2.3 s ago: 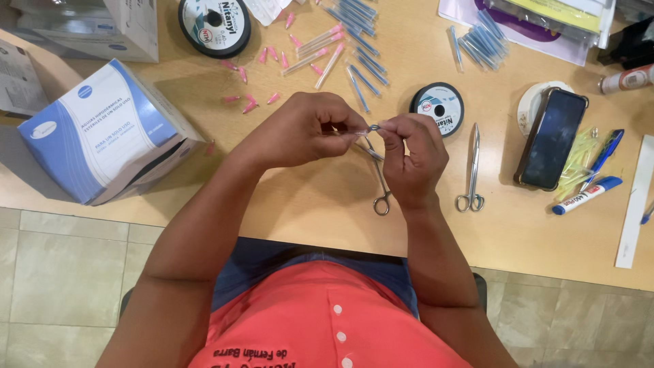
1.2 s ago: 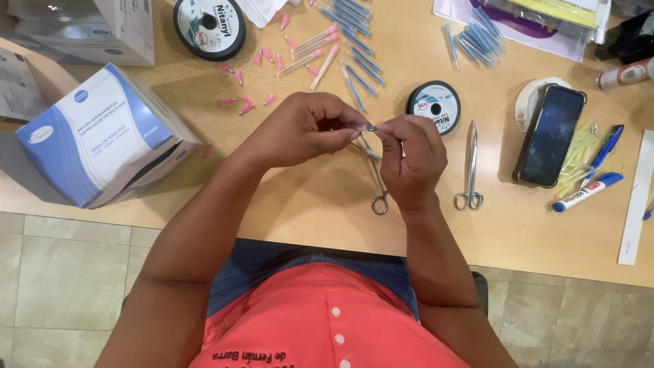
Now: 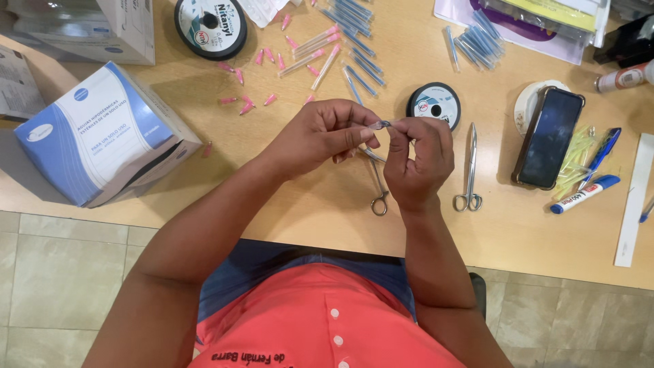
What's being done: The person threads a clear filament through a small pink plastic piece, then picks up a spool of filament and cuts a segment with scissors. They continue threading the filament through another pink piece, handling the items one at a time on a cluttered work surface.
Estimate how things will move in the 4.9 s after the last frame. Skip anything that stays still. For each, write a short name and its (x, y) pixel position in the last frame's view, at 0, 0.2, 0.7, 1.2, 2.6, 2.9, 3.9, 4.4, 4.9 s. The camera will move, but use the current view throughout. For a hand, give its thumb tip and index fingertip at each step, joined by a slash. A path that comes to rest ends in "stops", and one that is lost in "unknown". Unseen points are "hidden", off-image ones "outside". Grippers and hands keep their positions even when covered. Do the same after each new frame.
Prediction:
left hand: (370, 132)/(379, 124) (371, 130)/(381, 122) (369, 131)/(378, 124) (369, 130)/(374, 126) (366, 125)/(372, 124) (366, 131)/(374, 125) (354, 128)/(360, 123) (356, 129)/(364, 121) (359, 129)/(365, 122)
right hand: (395, 122)/(397, 124) (394, 124)/(397, 126) (393, 124)/(390, 125) (383, 125)/(383, 126) (359, 150)/(384, 113) (374, 133)/(380, 124) (374, 130)/(377, 129) (379, 123)/(383, 126) (382, 123)/(385, 127)

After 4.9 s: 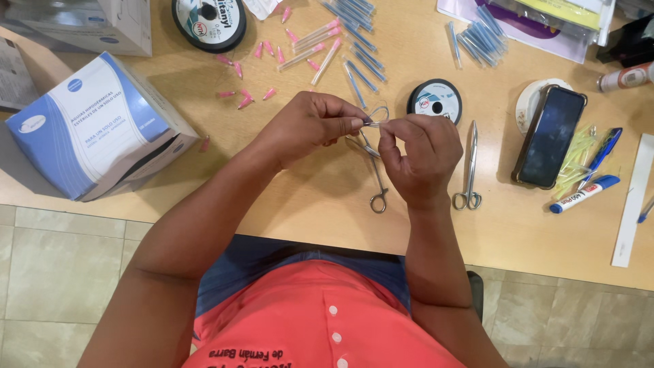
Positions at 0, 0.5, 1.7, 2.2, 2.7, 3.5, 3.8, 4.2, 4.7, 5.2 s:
thin nylon filament with needle: (375, 119) (375, 118) (373, 118) (373, 120) (371, 120) (372, 122) (372, 122) (369, 126) (367, 143) (365, 145)
left hand: (360, 125)/(367, 118) (359, 123)/(366, 117) (360, 128)/(369, 121) (360, 129)/(368, 122) (361, 130)/(367, 122) (363, 133)/(365, 126) (361, 133)/(364, 125) (360, 132)/(364, 125) (362, 145)/(364, 135) (357, 142)/(362, 137)
right hand: (384, 119)/(386, 124) (396, 121)/(392, 126) (387, 122)/(378, 126) (390, 123)/(377, 125) (391, 125)/(376, 127) (381, 125)/(375, 129) (373, 128)/(377, 126) (371, 130)/(371, 129) (348, 153)/(355, 124) (365, 148)/(369, 139)

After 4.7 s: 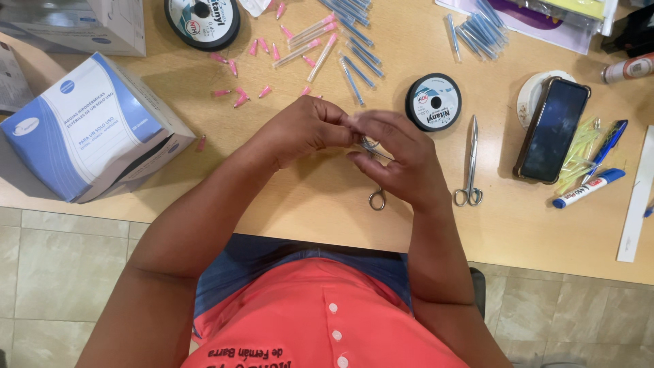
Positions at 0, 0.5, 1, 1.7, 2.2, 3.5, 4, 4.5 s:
thin nylon filament with needle: (365, 140) (363, 142) (364, 139) (368, 135) (367, 129) (369, 110) (380, 117) (376, 136)
left hand: (360, 142)/(362, 132) (355, 139)/(360, 134) (361, 143)/(362, 132) (358, 137)/(361, 128) (361, 131)/(365, 124) (348, 123)/(351, 118) (356, 126)/(356, 117) (366, 143)/(373, 134)
right hand: (346, 150)/(352, 120) (362, 145)/(366, 135) (364, 142)/(369, 137) (372, 144)/(379, 122) (374, 129)/(379, 119) (438, 101)/(435, 85) (420, 117)/(412, 112) (385, 128)/(388, 123)

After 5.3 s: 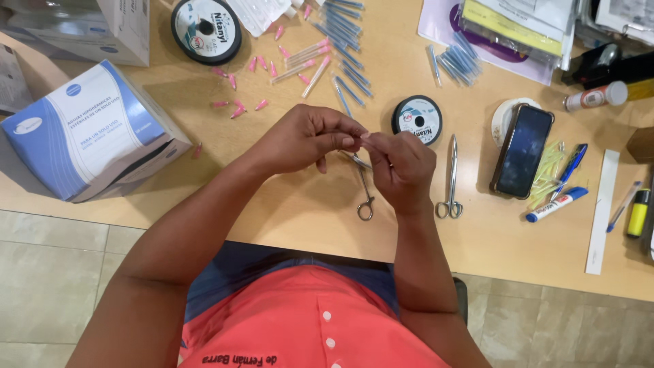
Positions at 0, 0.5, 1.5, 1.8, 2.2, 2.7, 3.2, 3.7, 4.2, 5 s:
thin nylon filament with needle: (362, 139) (345, 106) (359, 133) (360, 141) (355, 122) (353, 121) (361, 126) (353, 115) (364, 130) (361, 129)
left hand: (353, 142)/(366, 134) (345, 119)/(356, 98) (351, 144)/(367, 124) (351, 156)/(368, 138) (351, 135)/(366, 113) (350, 139)/(364, 116) (350, 139)/(366, 123) (348, 134)/(363, 110) (350, 145)/(367, 131) (346, 142)/(363, 128)
right hand: (367, 139)/(365, 138) (351, 148)/(348, 146) (372, 136)/(362, 136) (376, 132)/(374, 133) (360, 142)/(358, 145) (367, 133)/(362, 134) (369, 137)/(364, 140) (355, 139)/(358, 147) (372, 137)/(368, 138) (369, 136)/(366, 136)

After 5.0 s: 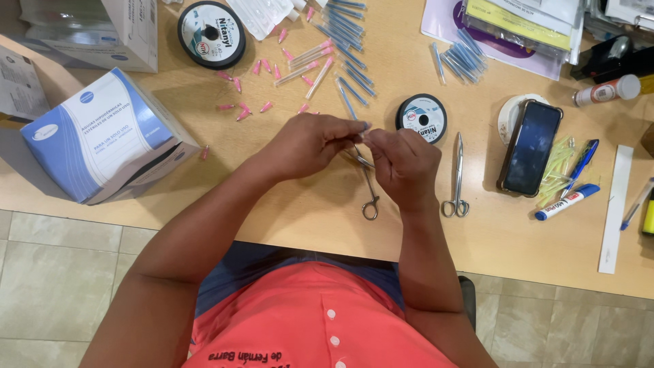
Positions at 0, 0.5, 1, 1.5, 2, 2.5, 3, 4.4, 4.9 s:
thin nylon filament with needle: (365, 130) (352, 109) (363, 131) (359, 130) (354, 120) (356, 121) (354, 116) (358, 148) (354, 153)
left hand: (350, 143)/(367, 129) (348, 125)/(359, 104) (352, 139)/(365, 129) (356, 143)/(365, 131) (356, 134)/(362, 117) (357, 135)/(362, 119) (357, 134)/(361, 112) (355, 164)/(362, 138) (350, 160)/(356, 131)
right hand: (372, 137)/(369, 137) (355, 142)/(350, 142) (369, 134)/(368, 136) (365, 137)/(371, 136) (360, 142)/(360, 147) (363, 138)/(365, 138) (363, 142)/(359, 132) (353, 157)/(364, 109) (352, 148)/(352, 141)

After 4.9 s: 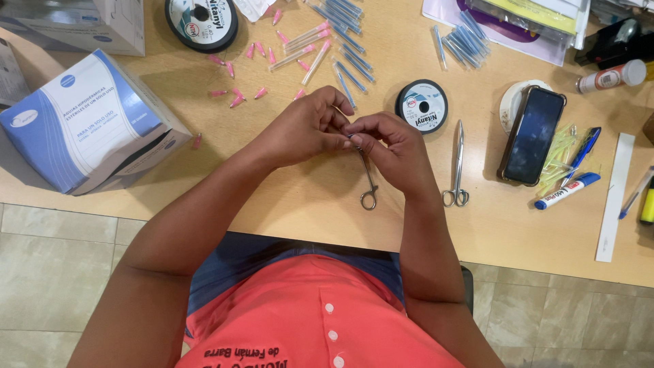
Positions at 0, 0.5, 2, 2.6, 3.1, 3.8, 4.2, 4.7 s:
thin nylon filament with needle: (353, 140) (356, 131) (348, 128) (351, 134) (350, 131) (350, 129) (337, 123) hidden
left hand: (349, 148)/(355, 117) (349, 136)/(352, 121) (346, 134)/(347, 113) (354, 137)/(359, 124) (343, 131)/(349, 129) (341, 125)/(345, 124) (340, 127)/(336, 130) (338, 121)/(343, 126)
right hand: (350, 136)/(351, 128) (366, 121)/(364, 121) (352, 126)/(351, 121) (360, 123)/(355, 126) (359, 121)/(357, 125) (356, 120)/(354, 121) (323, 139)/(337, 101) (343, 128)/(336, 116)

